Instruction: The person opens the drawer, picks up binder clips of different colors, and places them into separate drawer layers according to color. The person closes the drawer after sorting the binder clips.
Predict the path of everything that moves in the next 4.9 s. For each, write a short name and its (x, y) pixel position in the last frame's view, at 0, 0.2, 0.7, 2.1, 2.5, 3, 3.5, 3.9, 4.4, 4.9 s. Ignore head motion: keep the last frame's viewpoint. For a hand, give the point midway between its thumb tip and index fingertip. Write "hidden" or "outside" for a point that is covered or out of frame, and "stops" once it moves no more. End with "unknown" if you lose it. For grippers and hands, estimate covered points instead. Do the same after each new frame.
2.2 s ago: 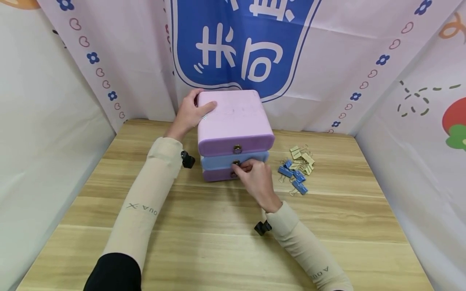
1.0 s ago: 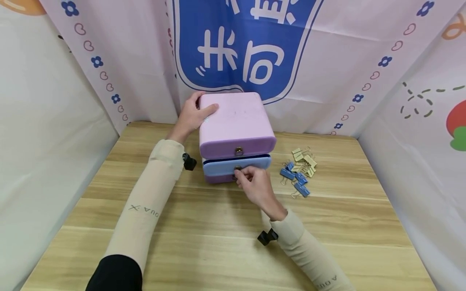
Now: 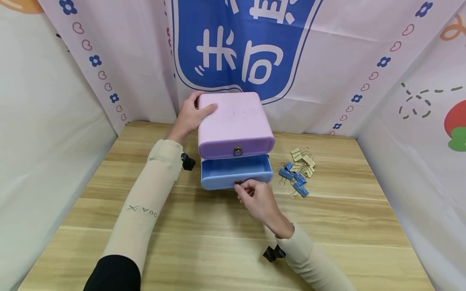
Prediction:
large blue binder clip: (300, 189) (300, 189) (300, 189) (300, 189) (300, 189) (300, 189) (298, 188) (298, 189) (297, 186) (295, 179)
right hand: (229, 191) (230, 194) (232, 199) (270, 194) (285, 190) (293, 189) (291, 188) (292, 187) (292, 183) (291, 176)

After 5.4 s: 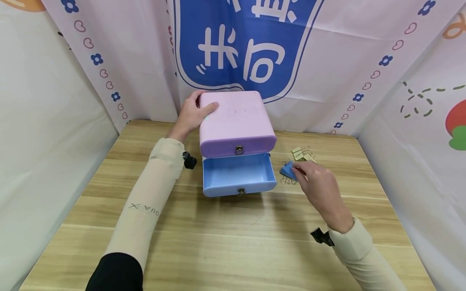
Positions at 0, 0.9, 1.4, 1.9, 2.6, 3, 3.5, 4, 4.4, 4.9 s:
large blue binder clip: (290, 171) (261, 166) (252, 167) (253, 168) (253, 174) stops
right hand: (286, 168) (257, 162) (248, 163) (247, 164) (251, 165) (268, 161) (289, 164) (296, 168) (296, 174) (292, 178)

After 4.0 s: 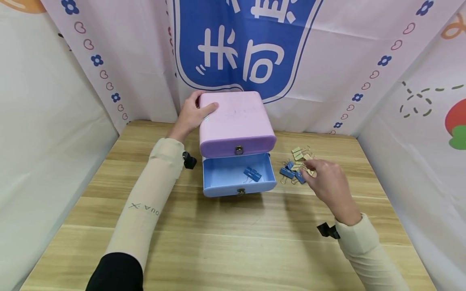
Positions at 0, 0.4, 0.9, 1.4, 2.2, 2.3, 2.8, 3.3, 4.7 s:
large blue binder clip: (300, 178) (300, 178) (300, 178) (299, 176) (301, 174) (301, 174) (300, 167) (294, 164) (249, 167)
right hand: (296, 168) (296, 174) (292, 178) (291, 178) (297, 170) (297, 169) (294, 162) (289, 159) (245, 163)

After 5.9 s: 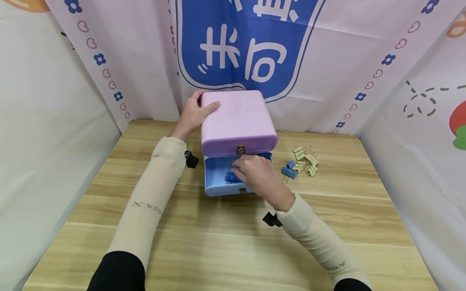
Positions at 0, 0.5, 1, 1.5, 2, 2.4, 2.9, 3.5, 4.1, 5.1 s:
right hand: (227, 169) (237, 169) (255, 164) (274, 162) (283, 164) (286, 166) (285, 172) (283, 172) (280, 171) (283, 164)

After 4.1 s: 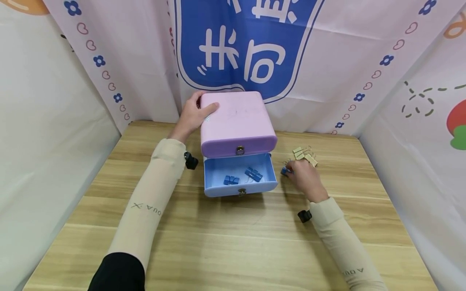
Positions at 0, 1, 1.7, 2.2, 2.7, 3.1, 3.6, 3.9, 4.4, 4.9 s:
large blue binder clip: (287, 171) (288, 168) (281, 163) (257, 165) (241, 169) (236, 172) stops
right hand: (279, 172) (282, 164) (277, 159) (254, 163) (236, 165) (232, 167) (238, 169) (252, 167) (276, 160) (284, 158)

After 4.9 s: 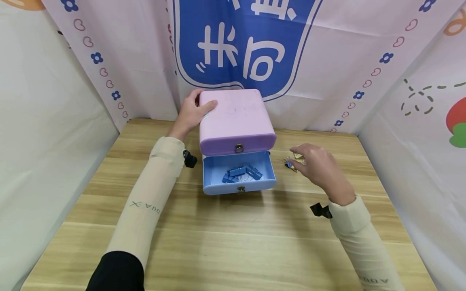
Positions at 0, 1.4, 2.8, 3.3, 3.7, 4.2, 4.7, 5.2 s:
small blue binder clip: (289, 164) (289, 164) (286, 158) (285, 159) (281, 159) (265, 162) (258, 167) (259, 167)
right hand: (284, 157) (280, 159) (280, 158) (281, 160) (277, 160) (261, 163) (256, 163) (259, 169)

